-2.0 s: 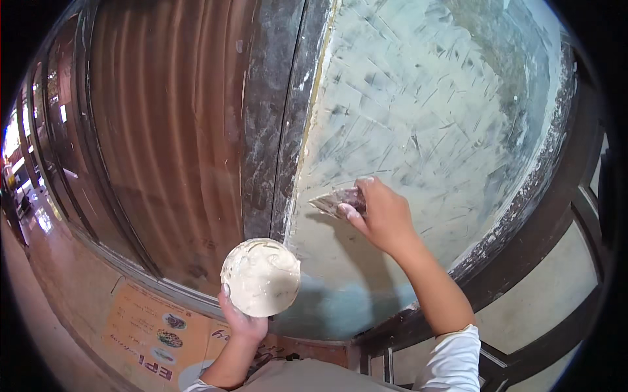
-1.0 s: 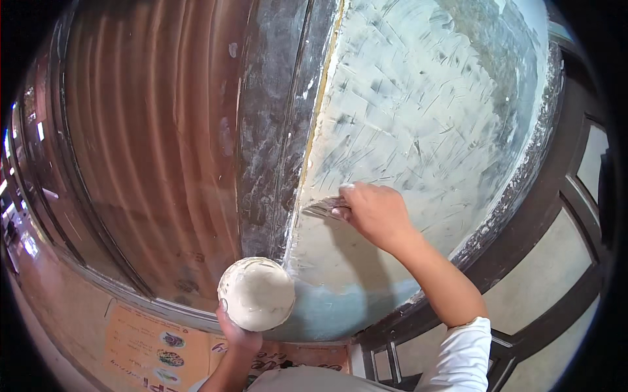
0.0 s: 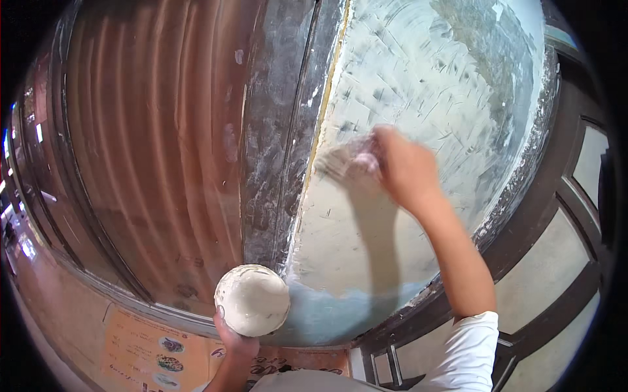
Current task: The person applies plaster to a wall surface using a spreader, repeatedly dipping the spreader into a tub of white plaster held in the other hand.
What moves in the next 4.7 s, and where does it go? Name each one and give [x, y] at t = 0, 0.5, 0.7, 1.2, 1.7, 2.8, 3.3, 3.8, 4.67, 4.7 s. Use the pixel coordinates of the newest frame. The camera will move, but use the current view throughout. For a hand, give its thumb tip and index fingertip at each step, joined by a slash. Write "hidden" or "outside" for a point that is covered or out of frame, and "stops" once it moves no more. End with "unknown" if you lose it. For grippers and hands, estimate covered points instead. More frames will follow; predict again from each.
round tub of white plaster: [252, 299] [248, 298] [249, 298] [252, 297] [255, 296] [283, 303] [290, 295] [310, 289] [317, 289] [316, 290]
plaster-smeared red spreader: [348, 162] [380, 141] [322, 220] [319, 230] [324, 222] [328, 285] [359, 276] [353, 279] [389, 266] [390, 262]
right hand: [365, 158]/[372, 140] [391, 142]/[396, 122] [344, 206]/[346, 200] [338, 219]/[345, 211] [344, 219]/[347, 213] [328, 274]/[328, 265] [362, 263]/[364, 252] [349, 264]/[347, 246] [395, 273]/[398, 255] [398, 266]/[402, 249]

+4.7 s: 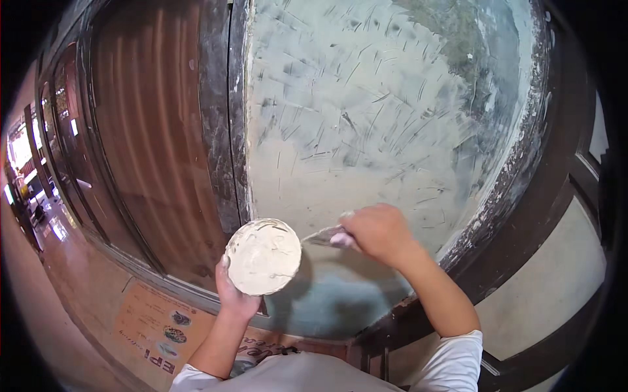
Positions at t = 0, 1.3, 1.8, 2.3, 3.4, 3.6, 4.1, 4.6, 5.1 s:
plaster-smeared red spreader: [328, 237] [322, 161] [344, 161] [360, 155] [326, 256] [320, 255] [323, 251] [363, 193] [366, 177]
left hand: [225, 254]/[248, 238] [226, 260]/[248, 248] [233, 258]/[254, 248] stops
right hand: [338, 244]/[342, 225] [339, 149]/[343, 138] [362, 152]/[365, 138] [373, 145]/[382, 130] [334, 243]/[331, 227] [326, 244]/[322, 229] [328, 248]/[331, 231] [371, 195]/[380, 189] [385, 171]/[393, 168]

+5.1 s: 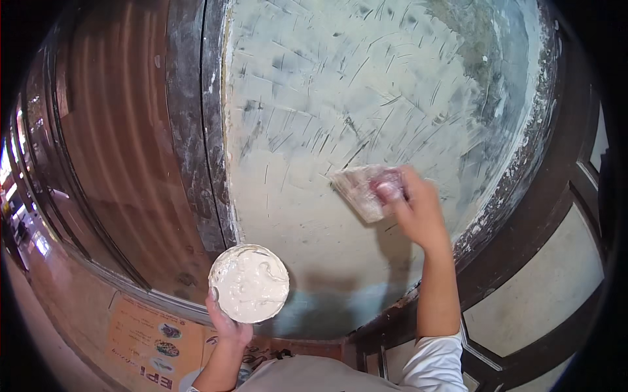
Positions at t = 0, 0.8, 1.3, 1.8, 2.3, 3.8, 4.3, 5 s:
round tub of white plaster: [249, 283] [251, 285] [253, 287] [247, 286] [248, 289] [294, 292] [310, 299] [317, 303]
plaster-smeared red spreader: [367, 190] [368, 181] [381, 148] [346, 156] [362, 134] [344, 279] [351, 276] [370, 298]
left hand: [210, 288]/[228, 269] [212, 289]/[231, 270] [213, 289]/[233, 271] [208, 291]/[228, 272] [209, 291]/[228, 272] [252, 294]/[271, 276] [271, 307]/[286, 287] [280, 312]/[294, 291]
right hand: [390, 183]/[397, 179] [394, 169]/[402, 165] [391, 154]/[401, 147] [374, 141]/[385, 135] [380, 126]/[390, 119] [350, 290]/[349, 277] [360, 292]/[354, 279] [380, 280]/[375, 277]

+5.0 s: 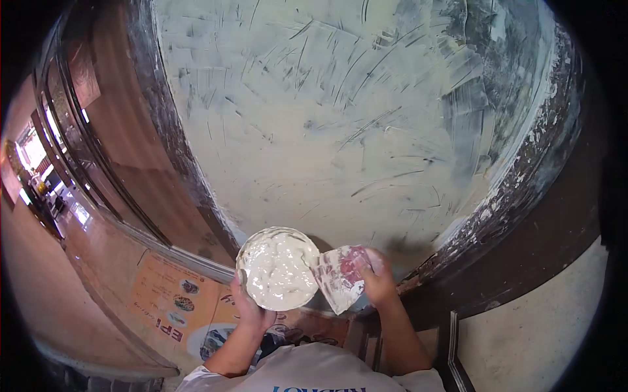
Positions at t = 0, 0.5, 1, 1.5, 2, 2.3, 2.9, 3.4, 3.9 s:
round tub of white plaster: [279, 269] [265, 269] [232, 257] [213, 253] [212, 260] [214, 262] [217, 266] [214, 263] [213, 268]
plaster-smeared red spreader: [342, 275] [342, 271] [307, 277] [264, 266] [228, 288] [224, 284] [232, 271] [225, 237] [228, 240]
left hand: [235, 269]/[258, 252] [225, 278]/[246, 258] [205, 278]/[219, 255] [180, 265]/[200, 245] [184, 261]/[207, 248] unknown
right hand: [358, 257]/[354, 253] [357, 255]/[351, 249] [329, 283]/[328, 269] [288, 288]/[269, 269] [245, 305]/[235, 291] [245, 293]/[240, 284] [247, 271]/[253, 263] [240, 247]/[237, 231] [236, 237]/[240, 222]

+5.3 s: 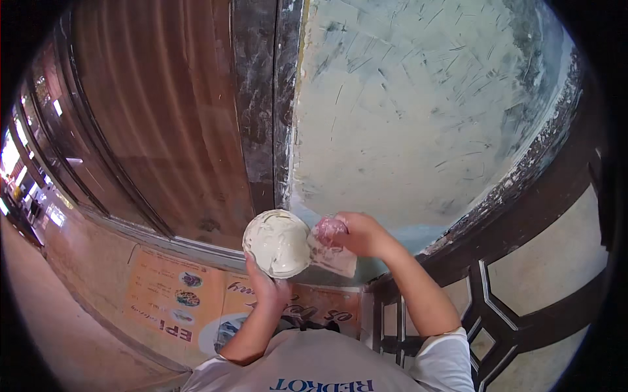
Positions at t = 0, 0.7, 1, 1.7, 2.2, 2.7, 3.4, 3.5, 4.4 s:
round tub of white plaster: [279, 244] [291, 244] [293, 242] [298, 238] [288, 235] [287, 238] [297, 240] [295, 241] [293, 236]
plaster-smeared red spreader: [332, 245] [321, 243] [320, 237] [319, 219] [322, 228] [342, 233] [345, 226] [350, 233] [354, 219]
left hand: [246, 250]/[261, 234] [255, 247]/[274, 229] unknown
right hand: [333, 234]/[334, 227] [336, 243]/[328, 233] [333, 246]/[325, 233] [334, 228]/[332, 220] [346, 248]/[333, 232] [355, 262]/[344, 246] [355, 206]/[352, 210] [358, 212]/[355, 217] [368, 205]/[366, 200]

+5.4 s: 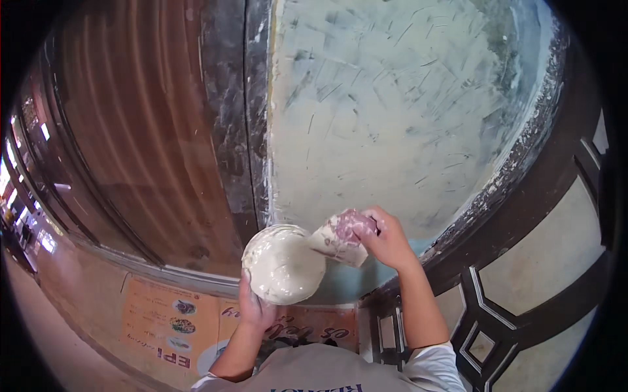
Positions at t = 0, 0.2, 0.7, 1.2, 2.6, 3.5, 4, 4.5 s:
round tub of white plaster: [285, 264] [285, 261] [320, 261] [330, 251] [338, 247] [341, 246] [346, 247] [326, 257]
plaster-smeared red spreader: [342, 236] [349, 249] [387, 238] [455, 138] [464, 114] [473, 98] [442, 107] [434, 85]
left hand: [246, 266]/[267, 251] [247, 265]/[265, 249] [281, 259]/[300, 245] [293, 252]/[310, 237] [302, 246]/[319, 233] [305, 246]/[322, 232] [309, 247]/[326, 234] [288, 261]/[305, 244]
right hand: [356, 228]/[359, 220] [360, 251]/[364, 244] [391, 240]/[401, 232] [461, 139]/[476, 124] [465, 117]/[482, 106] [482, 94]/[497, 88] [456, 97]/[469, 87] [452, 68]/[459, 66]

